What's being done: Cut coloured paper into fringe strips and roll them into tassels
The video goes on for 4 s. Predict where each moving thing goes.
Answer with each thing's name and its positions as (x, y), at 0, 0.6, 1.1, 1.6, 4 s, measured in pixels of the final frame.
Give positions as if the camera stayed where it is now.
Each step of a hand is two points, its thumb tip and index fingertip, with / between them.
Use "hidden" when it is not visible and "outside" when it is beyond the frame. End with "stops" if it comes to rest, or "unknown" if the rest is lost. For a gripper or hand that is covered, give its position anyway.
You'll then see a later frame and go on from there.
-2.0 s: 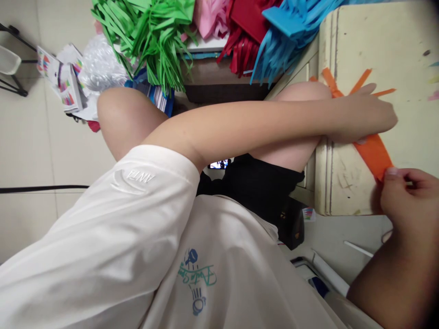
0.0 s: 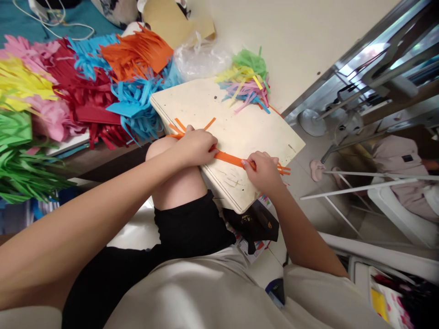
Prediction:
orange fringed paper strip: (226, 158) (234, 154) (241, 154) (237, 159) (237, 156)
left hand: (215, 150)/(209, 154) (215, 146)/(220, 145) (218, 164)/(221, 156) (232, 150)/(219, 157) (223, 152)/(221, 164)
right hand: (245, 162)/(250, 168) (251, 159)/(256, 162) (256, 157)/(262, 162) (232, 166)/(231, 155) (238, 173)/(240, 157)

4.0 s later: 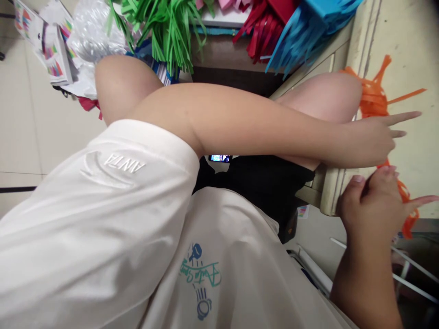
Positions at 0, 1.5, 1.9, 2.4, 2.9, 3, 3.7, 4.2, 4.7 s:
orange fringed paper strip: (384, 164) (374, 175) (369, 166) (369, 164) (370, 161) (369, 161) (364, 163) (355, 162) (349, 162)
left hand: (376, 149)/(345, 157) (344, 169)/(348, 160) (396, 144)/(398, 150) (318, 147)/(348, 151) (308, 135)/(354, 136) (308, 135)/(354, 136) (339, 131)/(345, 129) (353, 143)/(348, 144) (355, 141)/(337, 140)
right hand: (358, 182)/(369, 167) (359, 184)/(372, 192) (365, 186)/(372, 188) (373, 189)/(377, 187) (375, 187)/(378, 185) (374, 185)/(378, 184) (374, 191)/(378, 189) (366, 182)/(363, 190) (363, 182)/(360, 190)

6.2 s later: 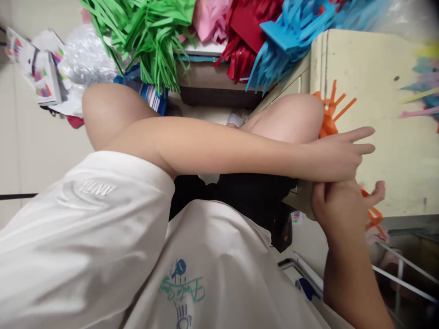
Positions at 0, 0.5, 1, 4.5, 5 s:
orange fringed paper strip: (343, 179) (346, 174) (339, 179) (343, 169) (342, 167)
left hand: (348, 167)/(333, 170) (340, 162)/(324, 167) (349, 160)/(334, 169) (360, 141)/(339, 158) (350, 133)/(331, 155)

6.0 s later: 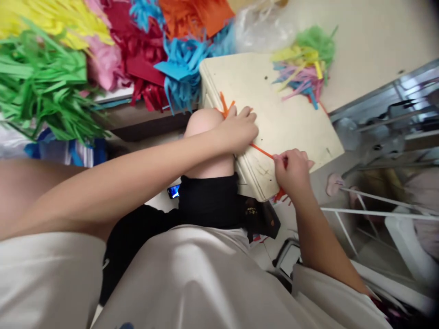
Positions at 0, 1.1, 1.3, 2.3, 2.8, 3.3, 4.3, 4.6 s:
orange fringed paper strip: (259, 149) (270, 152) (270, 153) (270, 164) (209, 134) (43, 51) (65, 89) (85, 90)
left hand: (246, 135)/(250, 137) (266, 132)/(264, 140) (260, 141)/(265, 147) (270, 166)/(256, 168) unknown
right hand: (276, 157)/(279, 163) (276, 154)/(277, 157) (276, 156)/(276, 156) (270, 175)/(278, 173) unknown

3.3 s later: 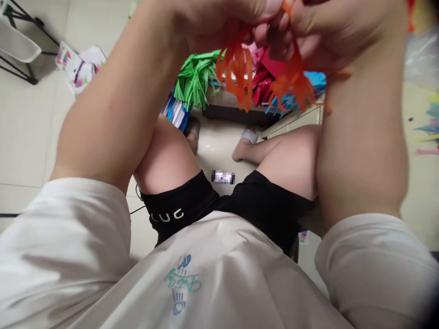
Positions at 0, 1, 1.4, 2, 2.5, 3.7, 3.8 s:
orange fringed paper strip: (268, 41) (258, 77) (258, 79) (256, 70) (249, 75) (262, 94) (261, 94)
left hand: (276, 18)/(275, 29) (285, 23)/(283, 24) (284, 19)/(282, 21) (286, 15)/(280, 14) (280, 42)/(284, 21) (298, 46)/(294, 37) (300, 44)/(296, 37)
right hand: (278, 29)/(282, 33) (285, 40)/outside (273, 36)/outside unknown

